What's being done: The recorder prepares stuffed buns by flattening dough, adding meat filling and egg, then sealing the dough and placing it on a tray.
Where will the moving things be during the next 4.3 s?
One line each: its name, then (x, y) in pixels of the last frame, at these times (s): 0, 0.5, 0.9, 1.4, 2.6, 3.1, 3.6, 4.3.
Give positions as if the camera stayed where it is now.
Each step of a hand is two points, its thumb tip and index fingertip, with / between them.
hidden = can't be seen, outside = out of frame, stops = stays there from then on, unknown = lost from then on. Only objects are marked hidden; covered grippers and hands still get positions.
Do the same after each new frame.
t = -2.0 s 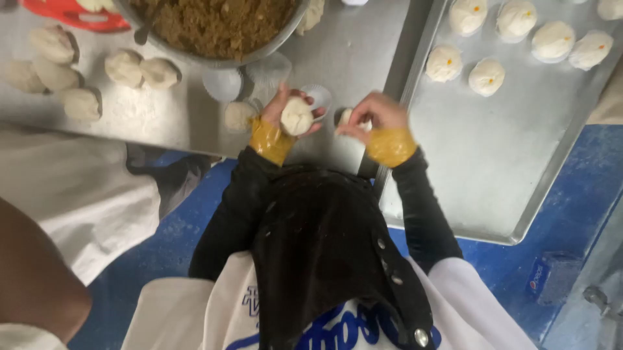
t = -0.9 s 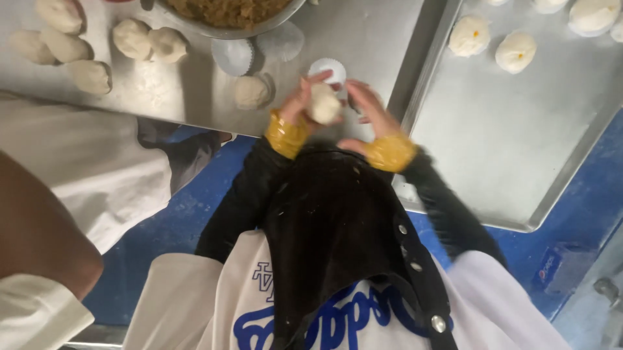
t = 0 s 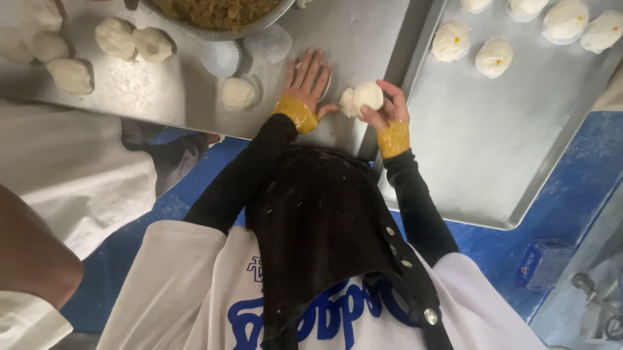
sealed white bun: (368, 97) (367, 95) (362, 93) (296, 96) (390, 89) (570, 61) (543, 55) (543, 55)
sealed white bun: (238, 93) (238, 93) (238, 93) (238, 93) (238, 93) (238, 93) (238, 93) (262, 103)
white paper liner: (313, 76) (316, 76) (311, 85) (311, 85) (309, 80) (301, 72) stops
left hand: (336, 103)/(326, 60) (337, 126)/(336, 71) (333, 121)/(308, 64) (245, 95)/(234, 71) (312, 76)/(335, 74) (274, 77)/(293, 76) (198, 98)/(206, 93) (269, 113)/(255, 100)
right hand: (365, 107)/(380, 82) (359, 105)/(375, 80) (351, 103)/(368, 76) (301, 108)/(295, 86) (349, 108)/(365, 75) (539, 69)/(577, 60) (471, 69)/(510, 44) (271, 145)/(259, 90)

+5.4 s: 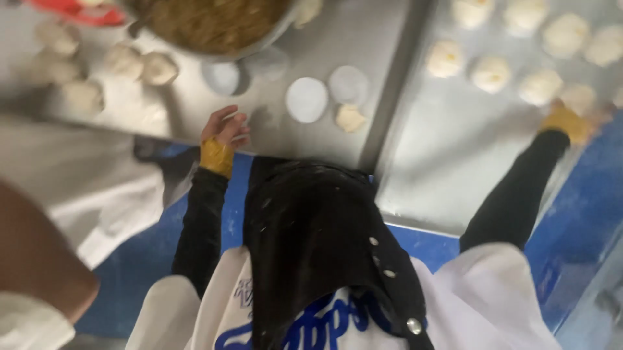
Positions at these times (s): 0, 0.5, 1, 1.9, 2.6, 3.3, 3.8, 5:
sealed white bun: (578, 98) (529, 105) stops
bun dough portion: (159, 68) (159, 68) (130, 64) (283, 113) (282, 113) (274, 112) (288, 112) (265, 128)
left hand: (236, 120)/(233, 109) (139, 81)/(128, 79) (34, 93)/outside (265, 110)/(286, 103) (272, 105)/(289, 123) (241, 89)/(287, 86) (285, 115)/(298, 112) (218, 142)/(255, 93)
right hand: (558, 92)/(600, 93) (457, 71)/(503, 47) (323, 98)/(331, 70) (299, 57)/(300, 44) (288, 60)/(287, 52) (270, 85)/(260, 54) (291, 44)/(288, 42) (269, 115)/(280, 96)

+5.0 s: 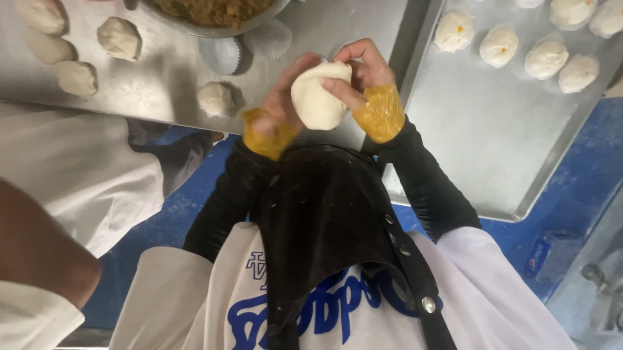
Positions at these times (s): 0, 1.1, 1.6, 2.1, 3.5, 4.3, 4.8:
bun dough portion: (320, 96) (254, 102) (251, 100) (235, 94) (219, 79) outside (264, 7)
metal spoon: hidden hidden hidden hidden outside outside (294, 4)
left hand: (277, 110)/(303, 61) (230, 99)/(252, 91) (248, 106)/(249, 89) (229, 98)/(234, 87) (216, 82)/(214, 67) outside (249, 13)/outside
right hand: (327, 82)/(339, 61) (167, 28)/(196, 22) unknown

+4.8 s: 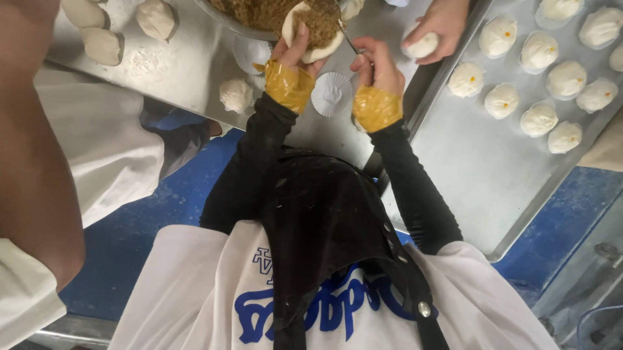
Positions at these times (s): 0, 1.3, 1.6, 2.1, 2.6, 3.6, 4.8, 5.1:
bun dough portion: (312, 30) (284, 27) (281, 31) (299, 68) (335, 91) (348, 110) (320, 119) (292, 108)
metal spoon: (346, 35) (332, 26) hidden hidden hidden hidden hidden hidden
left hand: (299, 33)/(305, 15) (286, 34)/(277, 13) (283, 39)/(273, 17) (296, 80)/(298, 57) (332, 100)/(334, 73) (364, 137)/(348, 88) (315, 116)/(321, 96) (294, 114)/(293, 88)
right hand: (366, 59)/(361, 44) (362, 28)/(348, 10) (338, 18)/(335, 4) (332, 28)/(313, 3) (361, 89)/(352, 82) (369, 102)/(364, 91) (345, 109)/(340, 97) (345, 83)/(340, 69)

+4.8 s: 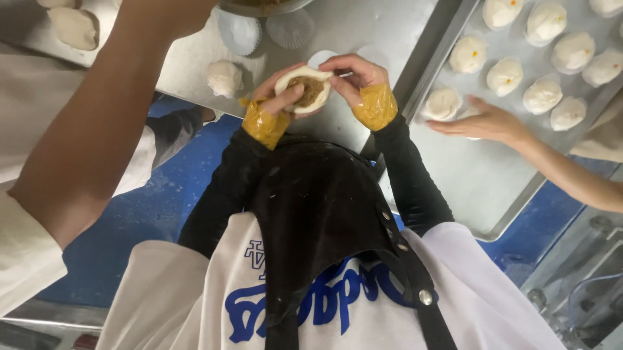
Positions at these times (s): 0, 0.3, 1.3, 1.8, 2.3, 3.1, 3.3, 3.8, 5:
bun dough portion: (304, 90) (274, 79) (181, 128) (173, 129) (225, 88) (299, 82) (291, 80) (296, 79) (294, 64)
boiled egg piece: hidden hidden hidden hidden outside (369, 16) (367, 13) (364, 11) outside
boiled egg half: hidden hidden hidden hidden outside (368, 15) (365, 12) (355, 11) (351, 9)
left hand: (298, 87)/(304, 65) (276, 86)/(274, 57) (182, 133)/(170, 110) (177, 133)/(165, 109) (223, 88)/(218, 66) (302, 85)/(305, 63) (294, 83)/(298, 61) (298, 81)/(300, 58) (296, 69)/(298, 45)
right hand: (330, 77)/(324, 64) (329, 49)/(324, 33) unknown

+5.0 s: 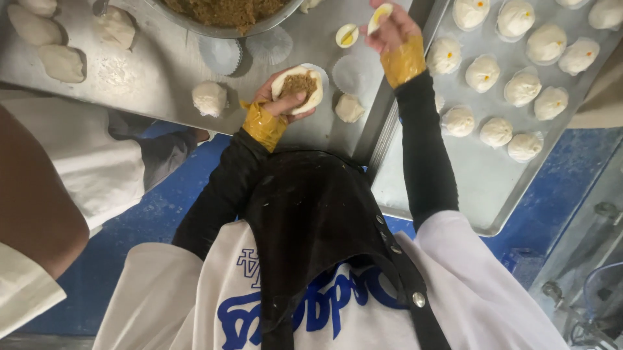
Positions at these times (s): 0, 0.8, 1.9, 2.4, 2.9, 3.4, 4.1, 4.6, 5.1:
bun dough portion: (297, 89) (312, 89) (314, 87) (323, 87) (320, 92) (318, 98) (308, 83) (304, 87) (303, 81)
boiled egg piece: (380, 17) (322, 82) (314, 81) (326, 81) (325, 86) (318, 87) (309, 87) (307, 91) hidden
left hand: (298, 94)/(299, 71) (312, 86)/(319, 68) (318, 88)/(319, 62) (324, 90)/(325, 63) (323, 85)/(326, 68) (325, 98)/(328, 73) (307, 87)/(308, 56) (302, 85)/(303, 64) (305, 79)/(309, 61)
right hand: (385, 16)/(376, 3) (327, 89)/(324, 78) (322, 101)/(321, 75) (342, 95)/(346, 80) (342, 100)/(344, 87) (332, 96)/(337, 83) (329, 93)/(329, 79) (323, 98)/(334, 73) (317, 90)/(321, 77)

